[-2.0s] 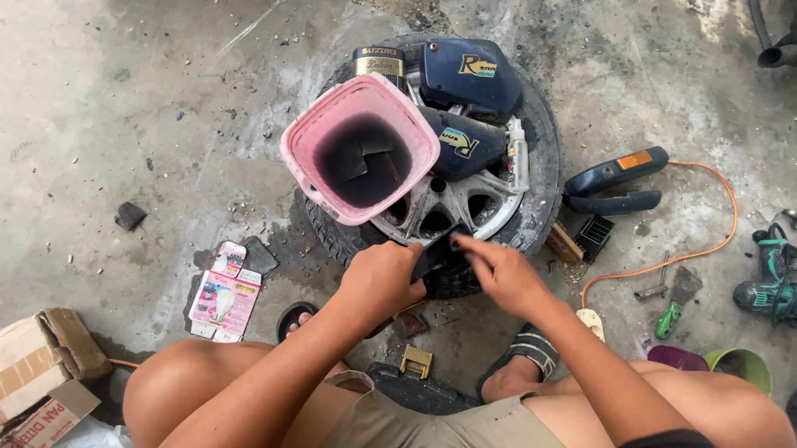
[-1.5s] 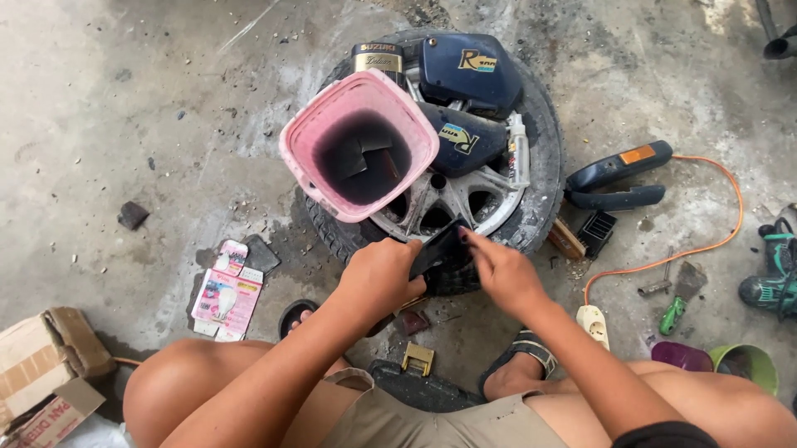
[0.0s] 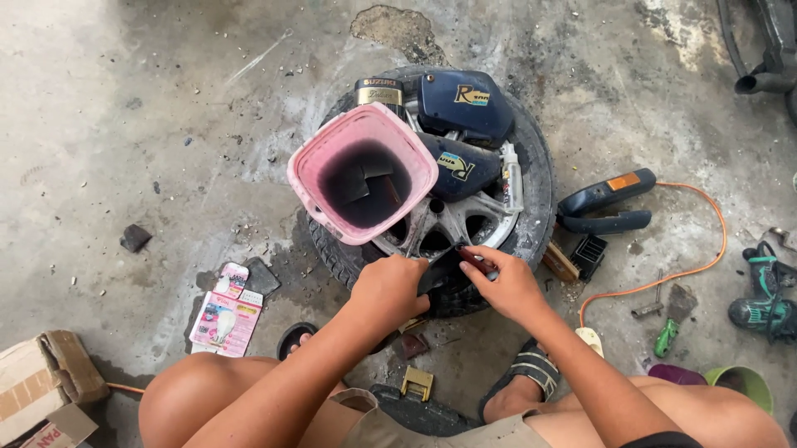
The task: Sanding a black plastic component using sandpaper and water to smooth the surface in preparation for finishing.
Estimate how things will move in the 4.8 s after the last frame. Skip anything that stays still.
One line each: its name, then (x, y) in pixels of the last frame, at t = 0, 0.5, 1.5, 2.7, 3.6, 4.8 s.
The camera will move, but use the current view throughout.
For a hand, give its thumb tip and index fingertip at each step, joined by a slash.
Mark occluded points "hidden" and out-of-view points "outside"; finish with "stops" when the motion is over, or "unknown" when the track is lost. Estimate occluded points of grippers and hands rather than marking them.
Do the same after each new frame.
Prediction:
black plastic component: (440, 270) (443, 261) (449, 271) (441, 254) stops
folded dark red sandpaper: (476, 261) (463, 254) (465, 249) (464, 252) (467, 255) (472, 251)

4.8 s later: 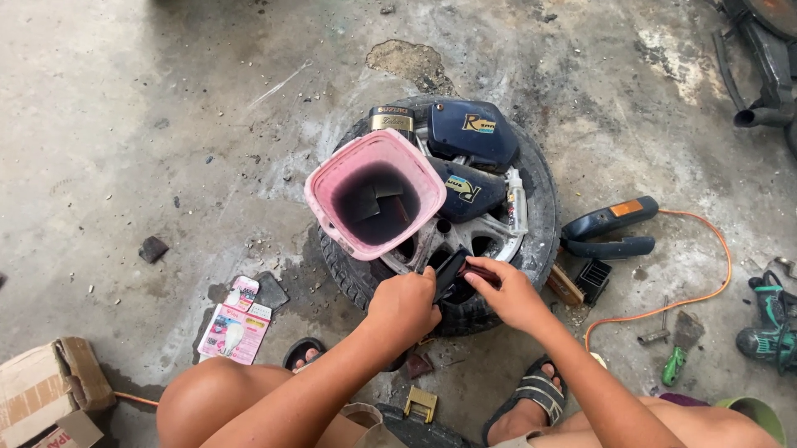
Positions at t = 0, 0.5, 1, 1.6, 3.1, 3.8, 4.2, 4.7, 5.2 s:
folded dark red sandpaper: (477, 273) (486, 277) (487, 278) (499, 286) (490, 282) (496, 282) stops
left hand: (429, 305)/(425, 270) (428, 305)/(424, 270) (428, 306)/(423, 271) (430, 305)/(424, 270) (429, 311)/(419, 293) stops
right hand: (467, 279)/(464, 261) (468, 287)/(469, 262) (480, 284)/(490, 278) (496, 270)/(483, 261) (488, 296)/(488, 282) (490, 288)/(490, 278) (491, 284)/(489, 278) (490, 289)/(489, 281) (488, 291)/(497, 287)

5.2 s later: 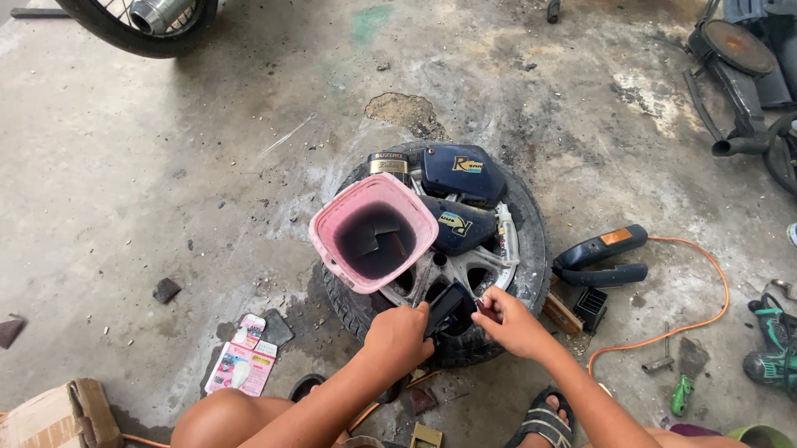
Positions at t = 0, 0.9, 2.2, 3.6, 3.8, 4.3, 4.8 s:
folded dark red sandpaper: (487, 311) (496, 317) (477, 315) (474, 299) (470, 296) (478, 302) (486, 299)
left hand: (424, 342)/(415, 323) (424, 342)/(417, 325) (423, 340)/(417, 306) (430, 333)/(428, 324) (430, 333)/(428, 324) (429, 338)/(425, 330) (431, 333)/(423, 323)
right hand: (478, 318)/(487, 313) (470, 310)/(505, 319) (464, 319)/(466, 297) (474, 308)/(470, 296) (474, 303)/(472, 292) (473, 302)/(474, 294) (476, 298)/(478, 295)

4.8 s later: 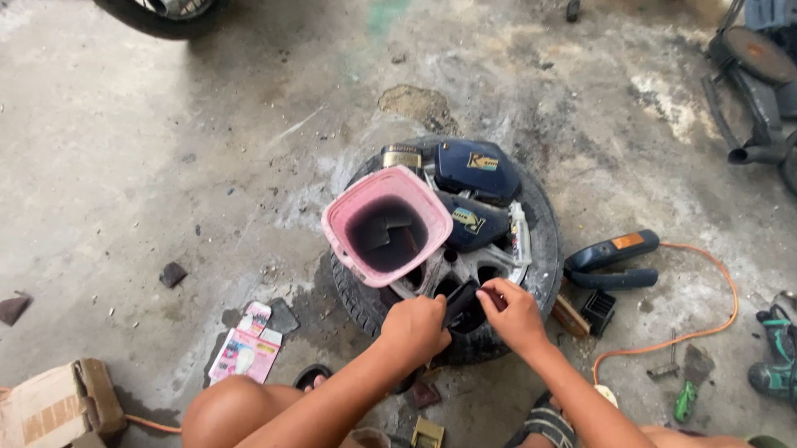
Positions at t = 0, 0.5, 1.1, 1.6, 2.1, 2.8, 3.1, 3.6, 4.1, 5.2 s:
left hand: (436, 328)/(429, 318) (435, 330)/(428, 302) (437, 327)/(428, 301) (437, 332)/(433, 302) (436, 330)/(432, 301) (444, 334)/(442, 329) (443, 333)/(443, 325) (443, 336)/(443, 317) stops

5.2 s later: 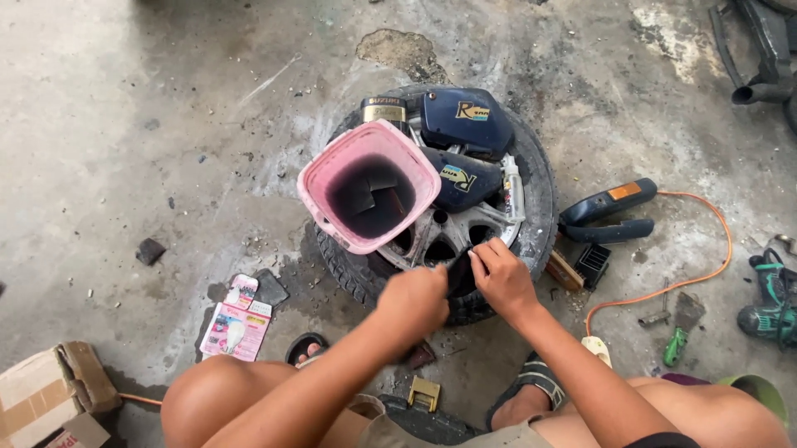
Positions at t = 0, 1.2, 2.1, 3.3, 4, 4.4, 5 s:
black plastic component: (458, 275) (447, 259) (448, 262) (467, 273) stops
folded dark red sandpaper: (474, 255) (473, 257) (474, 255) (494, 270) (497, 276) (491, 263) (494, 264)
left hand: (437, 300)/(431, 283) (425, 283)/(418, 259) (430, 288)/(418, 268) (439, 292)/(443, 266) (439, 292)/(435, 273) (441, 292)/(437, 277) (441, 293)/(434, 270)

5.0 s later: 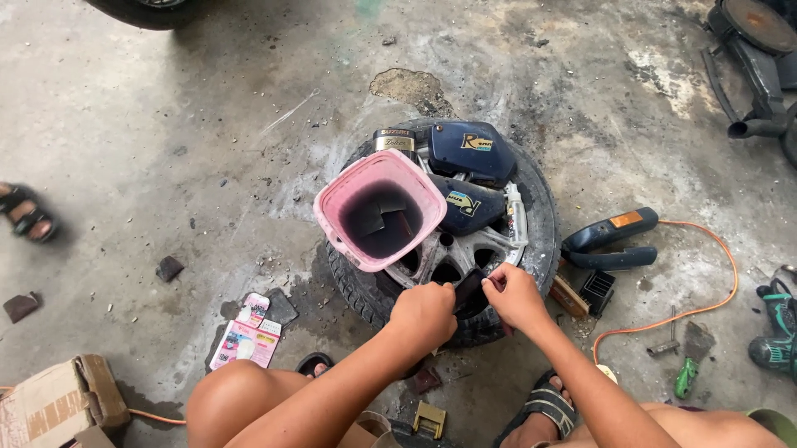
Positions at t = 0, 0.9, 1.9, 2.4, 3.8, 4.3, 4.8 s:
left hand: (445, 315)/(439, 293) (447, 315)/(444, 298) (447, 317)/(440, 306) (447, 313)/(437, 299) (440, 311)/(431, 300) (436, 306)/(421, 301) (440, 307)/(436, 302)
right hand: (483, 286)/(489, 287) (483, 281)/(484, 278) (489, 280)/(493, 281) (487, 283)/(491, 285) (501, 291)/(503, 291) (486, 285)/(485, 280) (479, 276)/(479, 274)

